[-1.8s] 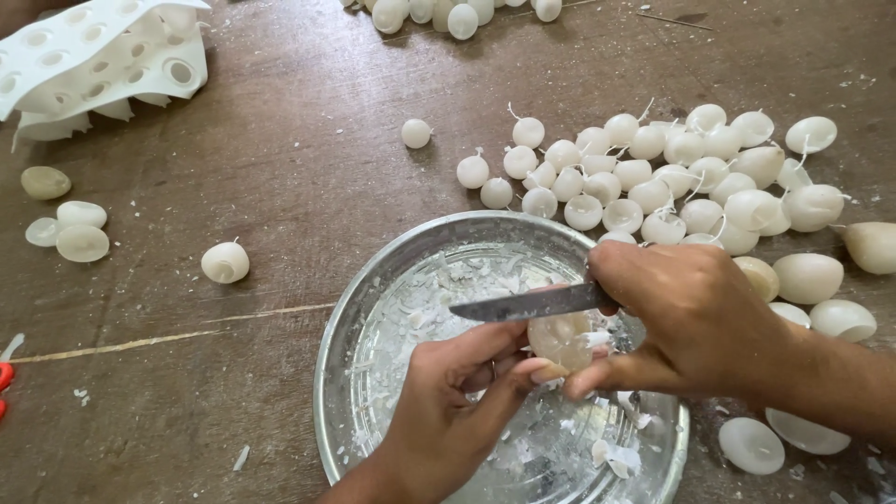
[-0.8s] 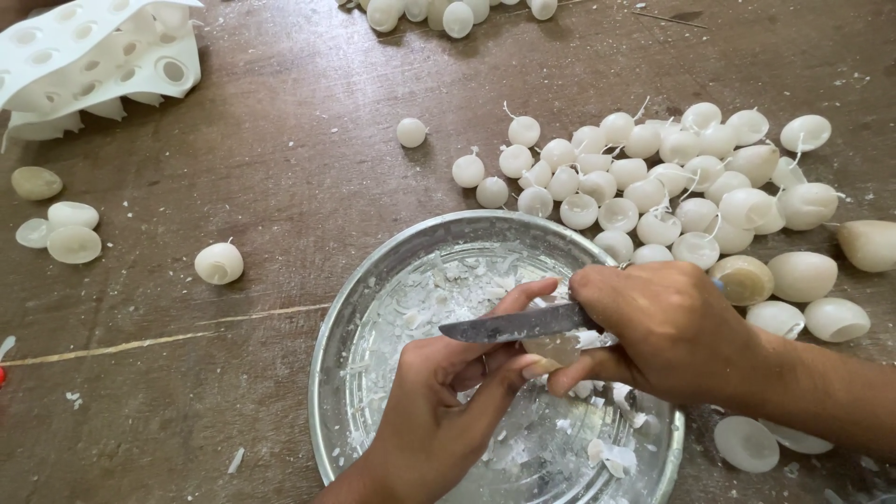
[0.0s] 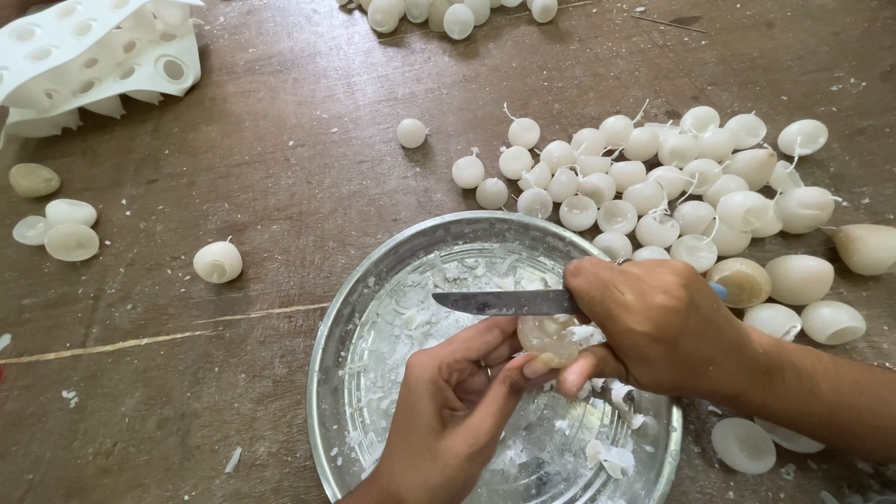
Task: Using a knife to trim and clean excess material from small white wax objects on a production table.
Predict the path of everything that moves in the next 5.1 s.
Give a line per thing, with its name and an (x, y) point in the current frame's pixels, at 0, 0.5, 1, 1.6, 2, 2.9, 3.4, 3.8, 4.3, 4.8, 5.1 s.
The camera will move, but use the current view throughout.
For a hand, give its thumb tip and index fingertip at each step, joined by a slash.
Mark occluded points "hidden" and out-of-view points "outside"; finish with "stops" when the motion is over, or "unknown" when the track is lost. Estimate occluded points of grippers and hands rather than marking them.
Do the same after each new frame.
knife with blue handle: (571, 301) (569, 307) (586, 289) (568, 303) (568, 314) (569, 299) (569, 303) (570, 285) (590, 295) (589, 289) (579, 297)
beige egg-shaped wax candle: (550, 337) (537, 328) (554, 332) (547, 336) (546, 339) (545, 332) (538, 318) (507, 308) (494, 314) (485, 313) (467, 337)
left hand: (531, 365)/(549, 322) (520, 352)/(534, 301) (538, 357)/(559, 329) (542, 367)/(561, 347) (533, 369)/(547, 345) (540, 362)/(560, 335) (521, 350)/(534, 311) (510, 345)/(505, 268) (499, 347)/(498, 277) (499, 350)/(502, 286) (520, 349)/(506, 319)
right hand: (561, 386)/(592, 306) (548, 375)/(576, 315) (566, 381)/(609, 293) (550, 388)/(598, 307) (548, 397)/(590, 326) (548, 386)/(590, 298) (535, 368)/(512, 271) (577, 279)/(579, 320) (552, 317)/(583, 315) (555, 319)/(565, 305) (548, 332)/(539, 297)

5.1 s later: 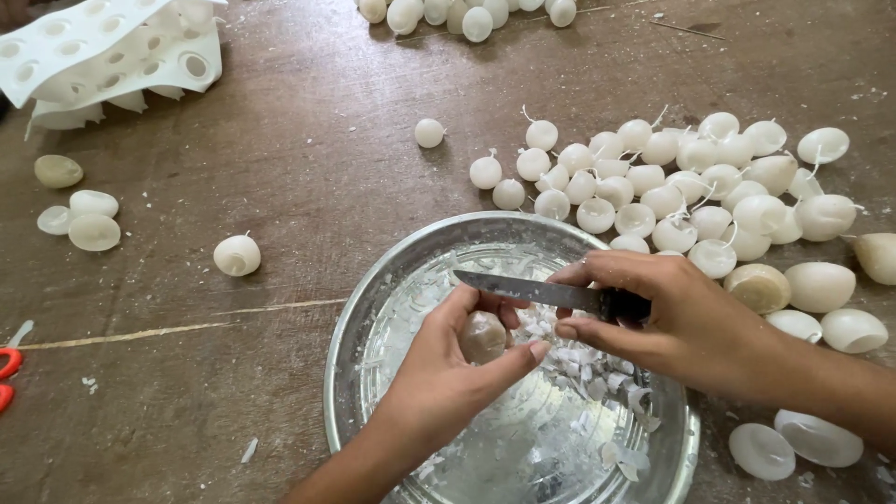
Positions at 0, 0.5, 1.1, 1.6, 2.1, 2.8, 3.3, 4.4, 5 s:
knife with blue handle: (595, 300) (588, 321) (601, 277) (619, 332) (595, 345) (599, 359) (609, 318) (591, 348) (605, 318)
beige egg-shaped wax candle: (482, 336) (470, 339) (500, 328) (559, 370) (561, 373) (557, 361) stops
left hand: (535, 350)/(521, 320) (527, 325)/(523, 329) (538, 355)/(534, 296) (589, 399)/(575, 343) (598, 414)/(579, 343) (594, 395)/(574, 355) (597, 394)/(564, 322) (571, 386)/(571, 370) (562, 383)/(554, 329)
right hand: (564, 334)/(554, 298) (629, 235)/(555, 290) (602, 277)/(576, 263) (599, 397)/(607, 342) (593, 385)/(583, 349) (596, 387)/(616, 377) (596, 341)/(608, 329) (576, 417)/(606, 362) (614, 325)/(631, 345)

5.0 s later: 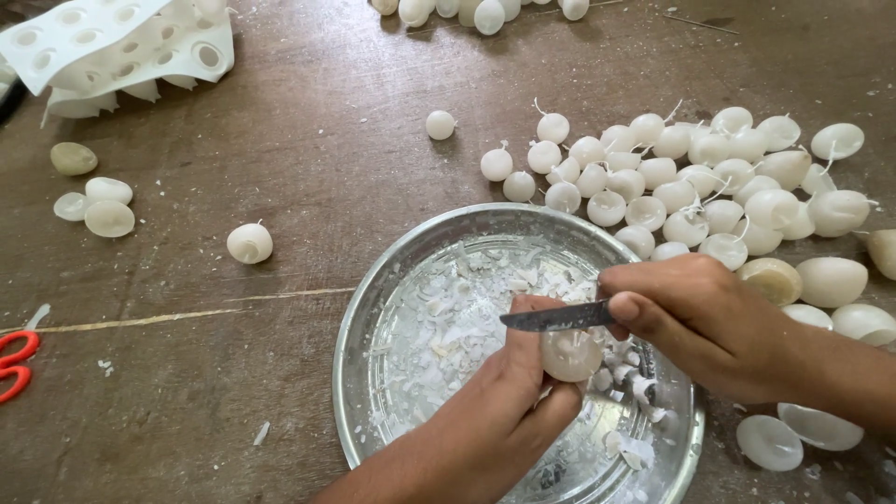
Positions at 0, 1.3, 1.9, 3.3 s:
knife with blue handle: (616, 311) (619, 308) (605, 311) (592, 328)
left hand: (573, 375)/(565, 322) (566, 343)/(589, 325) (546, 332)/(589, 336) (536, 337)/(580, 360)
right hand: (626, 317)/(642, 339) (585, 412)/(606, 306) (588, 416)/(597, 312) (565, 367)/(585, 337)

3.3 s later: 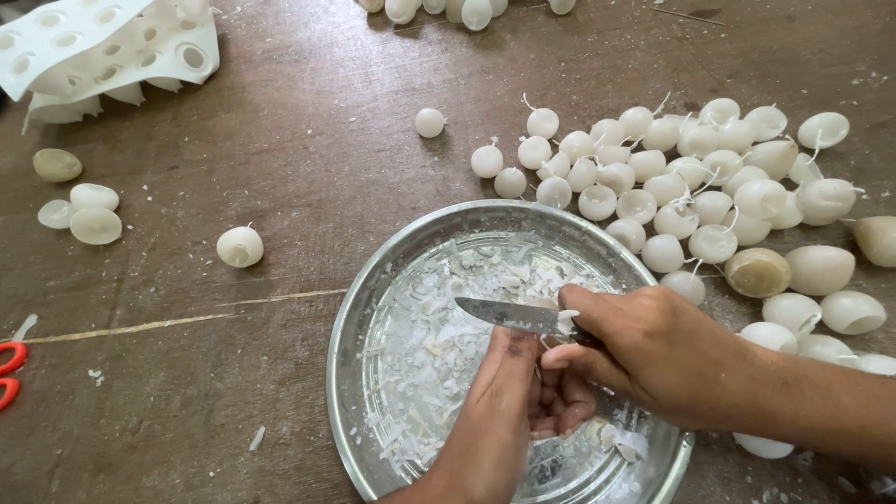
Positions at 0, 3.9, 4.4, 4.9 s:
knife with blue handle: (577, 323) (595, 365) (599, 364) (612, 346)
beige egg-shaped wax candle: (549, 350) (554, 342) (558, 342) (558, 322)
right hand: (550, 362)/(571, 332) (566, 386)/(533, 320) (572, 385)/(534, 320) (583, 367)/(537, 307)

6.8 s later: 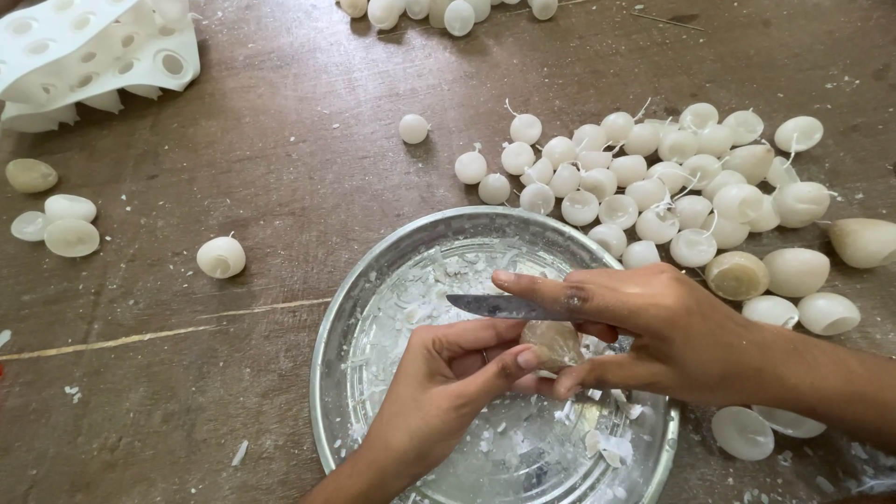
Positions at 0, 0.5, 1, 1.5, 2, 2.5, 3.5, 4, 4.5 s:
knife with blue handle: (581, 311) (579, 317) (582, 321) (588, 334) (584, 332) (601, 359) (589, 297) (581, 312) (578, 325)
beige egg-shaped wax candle: (550, 343) (547, 342) (549, 345) (546, 351) (538, 345) (525, 313) (553, 331) (551, 335) (551, 342)
left hand: (530, 354)/(550, 347) (528, 352)/(551, 337) (531, 353)/(553, 338) (526, 353)/(548, 349) (522, 343)/(542, 329) (511, 316)/(536, 286) (531, 347)/(553, 330) (524, 348)/(544, 332) (522, 350)/(548, 347)
right hand: (562, 405)/(502, 274) (560, 390)/(498, 279) (566, 389)/(499, 294) (568, 391)/(510, 318) (567, 365)/(518, 301) (566, 397)/(527, 382) (561, 385)/(520, 254) (569, 390)/(498, 272) (566, 378)/(503, 296)

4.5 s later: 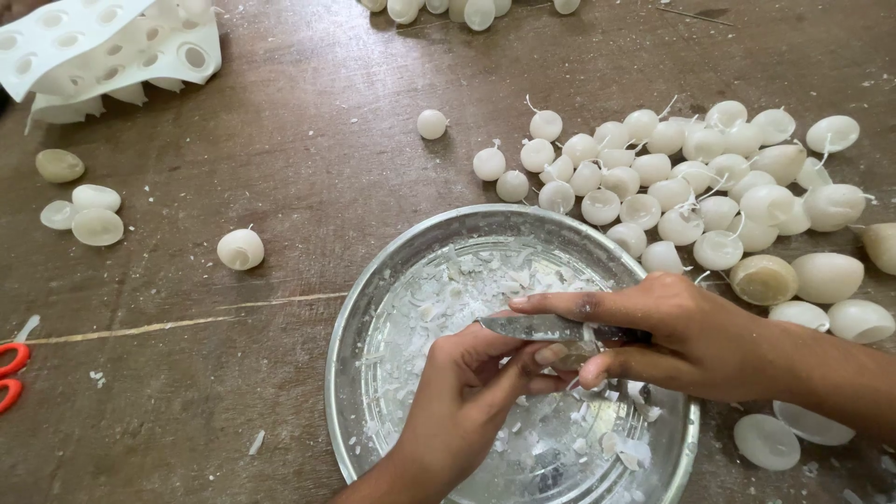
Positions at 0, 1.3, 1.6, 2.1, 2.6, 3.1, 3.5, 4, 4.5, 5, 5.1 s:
knife with blue handle: (599, 332) (606, 301) (604, 304) (605, 316) (604, 326) (600, 310) (594, 308) (595, 311) (594, 314) (595, 316) (599, 322)
beige egg-shaped wax candle: (570, 347) (575, 338) (575, 341) (572, 349) (572, 357) (568, 340) (556, 332) (554, 334) (553, 332) (548, 314) (540, 303)
left hand: (540, 355)/(566, 352) (556, 350)/(580, 328) (552, 347)/(578, 347) (546, 346)/(572, 349) (544, 342)/(561, 365) (540, 331)/(562, 347) (546, 335)/(568, 329) (549, 342)/(566, 339) (549, 343)/(561, 340) (532, 324)/(553, 332) (525, 319)/(544, 311)
right hand: (586, 386)/(522, 299) (594, 401)/(578, 296) (595, 392)/(593, 317) (593, 399)/(604, 335) (592, 406)/(600, 346) (584, 387)/(606, 330) (569, 359)/(582, 318) (575, 363)/(569, 313) (573, 361)/(579, 323) (568, 344)/(579, 320) (570, 349)/(584, 331)

